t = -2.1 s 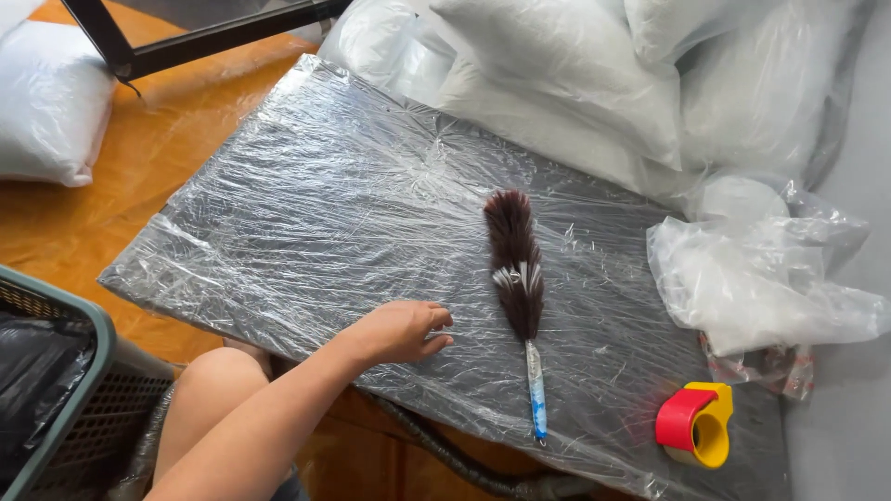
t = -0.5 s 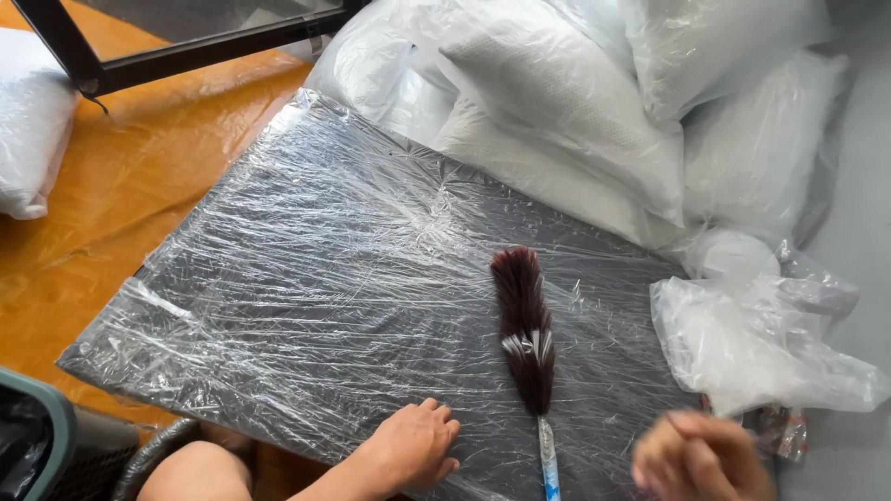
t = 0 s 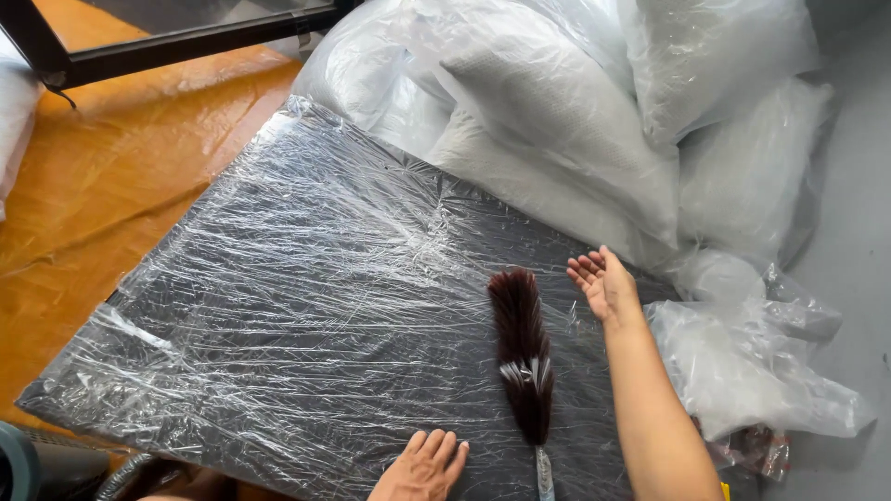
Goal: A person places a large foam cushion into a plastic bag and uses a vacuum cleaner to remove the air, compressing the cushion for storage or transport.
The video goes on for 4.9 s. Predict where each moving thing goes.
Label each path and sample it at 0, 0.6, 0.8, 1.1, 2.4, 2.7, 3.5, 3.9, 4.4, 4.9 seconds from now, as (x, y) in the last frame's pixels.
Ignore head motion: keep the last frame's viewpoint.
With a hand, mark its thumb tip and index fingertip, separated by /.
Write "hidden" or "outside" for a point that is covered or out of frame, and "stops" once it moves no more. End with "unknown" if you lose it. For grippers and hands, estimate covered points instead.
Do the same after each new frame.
white cushion in clear plastic bag: (564, 109) (564, 109) (564, 109) (585, 139) (460, 283) (439, 274) (431, 276) (445, 270) stops
strip of clear tape: hidden hidden hidden hidden hidden hidden (671, 452) outside outside outside
left hand: (451, 483)/(462, 446) (451, 458)/(467, 444) (450, 456)/(467, 440) (451, 454)/(466, 438) (426, 381)/(401, 345) (444, 393)/(391, 324) (455, 390)/(408, 325) (474, 485)/(485, 449) outside outside
right hand: (607, 248)/(594, 255) (606, 180)/(577, 190) (625, 174)/(593, 185) (623, 181)/(612, 179) (498, 485)/(503, 487) outside (681, 437)/(681, 435) outside outside outside

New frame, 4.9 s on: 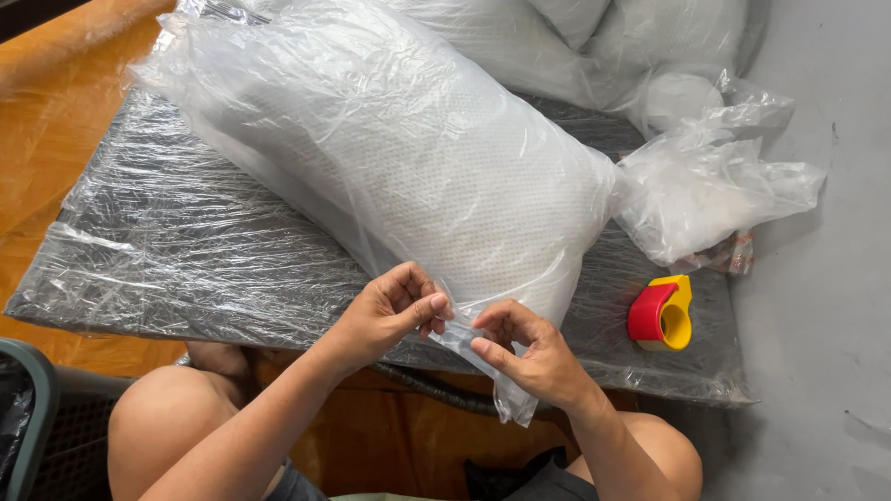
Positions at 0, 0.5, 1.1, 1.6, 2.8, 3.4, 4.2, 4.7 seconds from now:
white cushion in clear plastic bag: (406, 167) (406, 167) (406, 167) (406, 167) (390, 154) (434, 162) (455, 142) (419, 160)
brown feather duster with blue handle: (507, 264) (507, 264) (507, 264) (507, 264) (507, 264) (507, 264) (507, 264) (490, 257)
strip of clear tape: (480, 355) (500, 397) (541, 427) outside hidden hidden hidden hidden
left hand: (442, 301)/(432, 308) (470, 324)/(471, 318) (433, 340)/(442, 317) (343, 279)/(355, 277) (412, 250)/(402, 242) (363, 179)/(332, 191) (326, 183)/(283, 170) (359, 281)/(320, 305)
right hand: (476, 342)/(475, 328) (469, 336)/(465, 314) (514, 351)/(511, 341) outside (715, 405)/(746, 388) (556, 312)/(573, 287) (599, 262)/(643, 270) (514, 318)/(534, 299)

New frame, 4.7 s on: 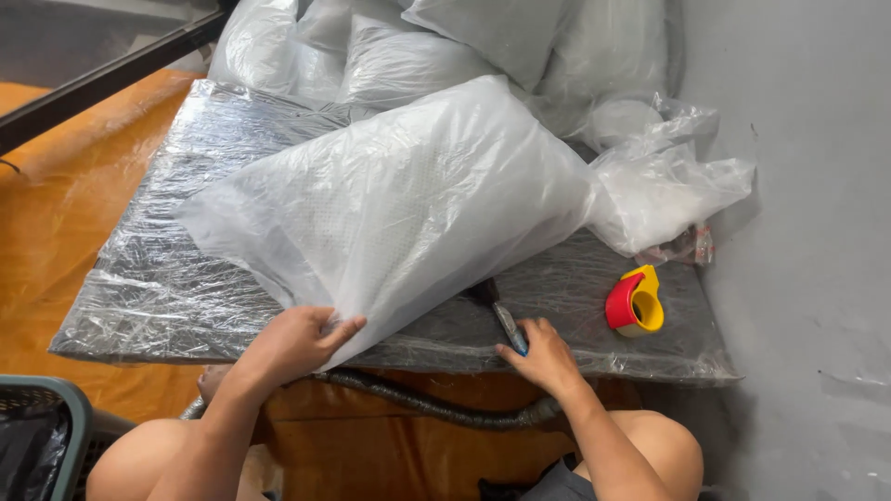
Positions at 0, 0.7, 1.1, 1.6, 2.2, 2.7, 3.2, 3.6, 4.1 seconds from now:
white cushion in clear plastic bag: (404, 209) (408, 205) (387, 216) (386, 226) (379, 222) (372, 221) (380, 227) (385, 226) (390, 224)
brown feather duster with blue handle: (480, 289) (521, 272) (723, 225) (367, 310) (386, 285) (442, 252) (522, 210) (559, 175) (589, 172)
left hand: (354, 316)/(321, 343) (223, 239)/(218, 242) (170, 240)/(160, 241) (180, 245)/(153, 257) (273, 269)/(235, 246) (280, 263)/(235, 244) (279, 244)/(242, 234) (291, 224)/(250, 231) (301, 215)/(262, 233)
right hand: (506, 341)/(523, 322) (587, 329)/(587, 321) (686, 331)/(693, 324) (464, 397)/(455, 365) (483, 362)/(477, 329) (490, 358)/(495, 325) (536, 312)/(542, 291) (576, 254)/(581, 232) (594, 237)/(600, 221)

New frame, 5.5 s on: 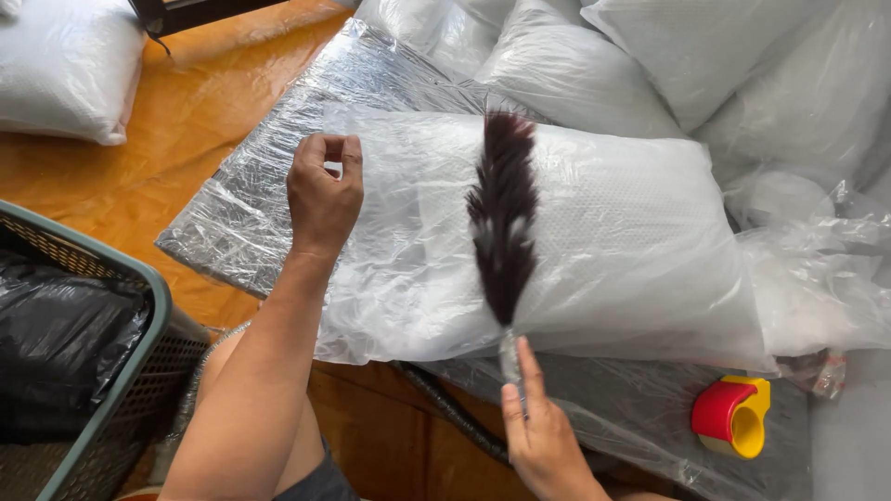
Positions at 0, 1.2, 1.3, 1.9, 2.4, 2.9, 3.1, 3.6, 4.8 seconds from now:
white cushion in clear plastic bag: (543, 244) (535, 246) (545, 244) (548, 238) (541, 235) (567, 208) (592, 192) (597, 187) (514, 212)
brown feather duster with blue handle: (504, 244) (555, 243) (511, 250) (609, 233) (776, 301) (786, 258) (504, 256) (625, 236) (812, 236)
left hand: (355, 142)/(350, 157) (385, 155)/(378, 160) (412, 187)/(400, 199) (445, 347)/(429, 243) (423, 329)/(424, 272) (467, 240)/(464, 220) (432, 179)/(429, 167) (455, 162)/(443, 157) (361, 196)/(345, 145)
right hand: (504, 400)/(514, 345) (517, 374)/(509, 373) (524, 371)/(520, 382) (616, 347)/(606, 346) (691, 330)/(676, 341) (679, 324)/(658, 332) (562, 365)/(558, 368) (623, 354)/(612, 360) (701, 329)/(713, 335)

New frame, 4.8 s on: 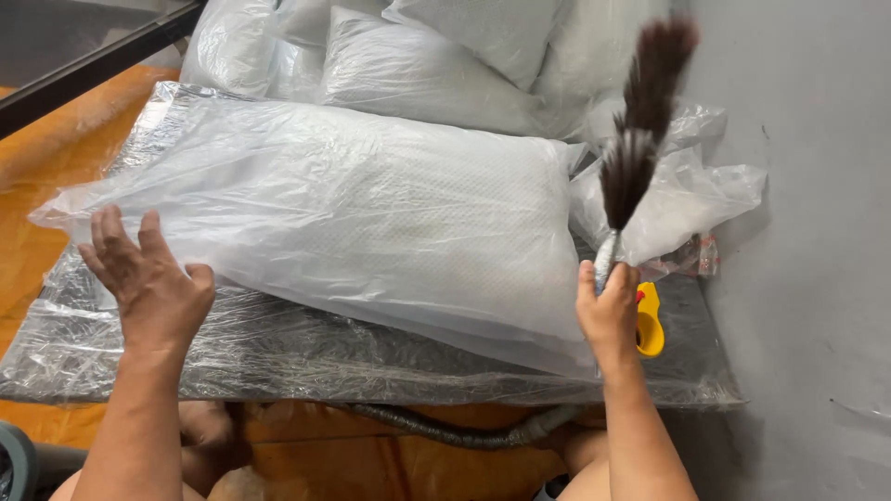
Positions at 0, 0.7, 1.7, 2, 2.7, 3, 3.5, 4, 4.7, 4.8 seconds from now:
white cushion in clear plastic bag: (369, 223) (342, 239) (324, 261) (299, 283) (310, 285) (306, 289) (354, 330) (375, 265) (364, 210) (360, 209)
brown feather duster with blue handle: (631, 156) (325, 369) (300, 409) (458, 220) (506, 215) (463, 221) (579, 190) (475, 85) (618, 158) (566, 161)
left hand: (197, 264)/(152, 220) (267, 255)/(233, 226) (194, 290)/(179, 241) (178, 288)/(155, 263) (184, 272)/(158, 271) (188, 258)/(169, 274) (213, 242)/(223, 248) (258, 432)/(198, 302) (173, 229)/(137, 208) (173, 226)/(138, 207)
right hand: (574, 271)/(590, 271) (462, 407)/(459, 381) (446, 435)/(439, 422) (496, 325)/(500, 330) (478, 302)/(473, 315) (440, 315)/(421, 322) (470, 375)/(461, 376) (469, 300)/(438, 328) (557, 271)/(538, 278) (542, 284)/(526, 290)

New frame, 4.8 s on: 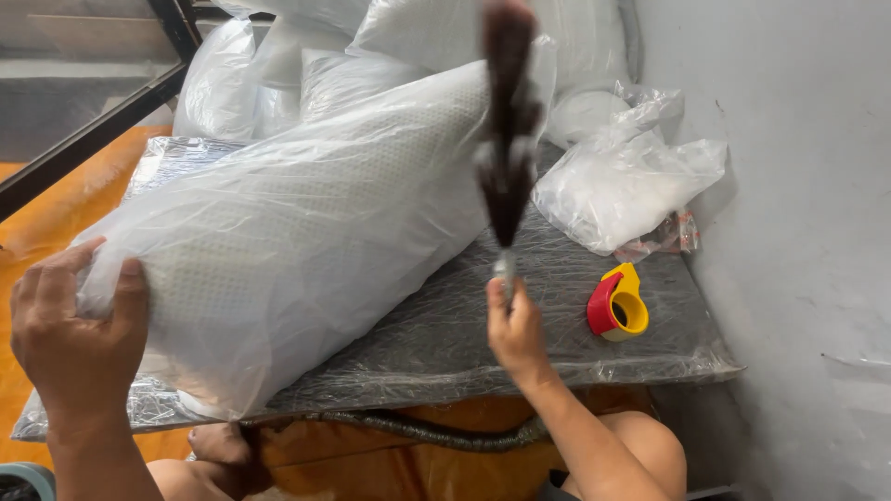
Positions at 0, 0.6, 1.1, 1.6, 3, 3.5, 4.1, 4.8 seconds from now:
white cushion in clear plastic bag: (313, 230) (302, 228) (307, 209) (273, 223) (256, 223) (272, 229) (315, 289) (281, 278)
brown feather duster with blue handle: (507, 160) (489, 214) (293, 324) (316, 295) (406, 203) (499, 184) (560, 210) (309, 299)
left hand: (132, 265)/(96, 251) (115, 262)/(80, 255) (97, 262)/(70, 255) (4, 317)/outside (310, 284)/(331, 293) (336, 316)/(353, 331) (354, 425)/(352, 405) (169, 284)/(163, 294)
right hand: (499, 280)/(489, 288) (492, 280)/(472, 293) (401, 359)/(406, 348) (409, 353)/(412, 349) (438, 284)/(443, 297) (472, 254)/(478, 270) (502, 264)/(504, 265) (352, 444)/(360, 428)

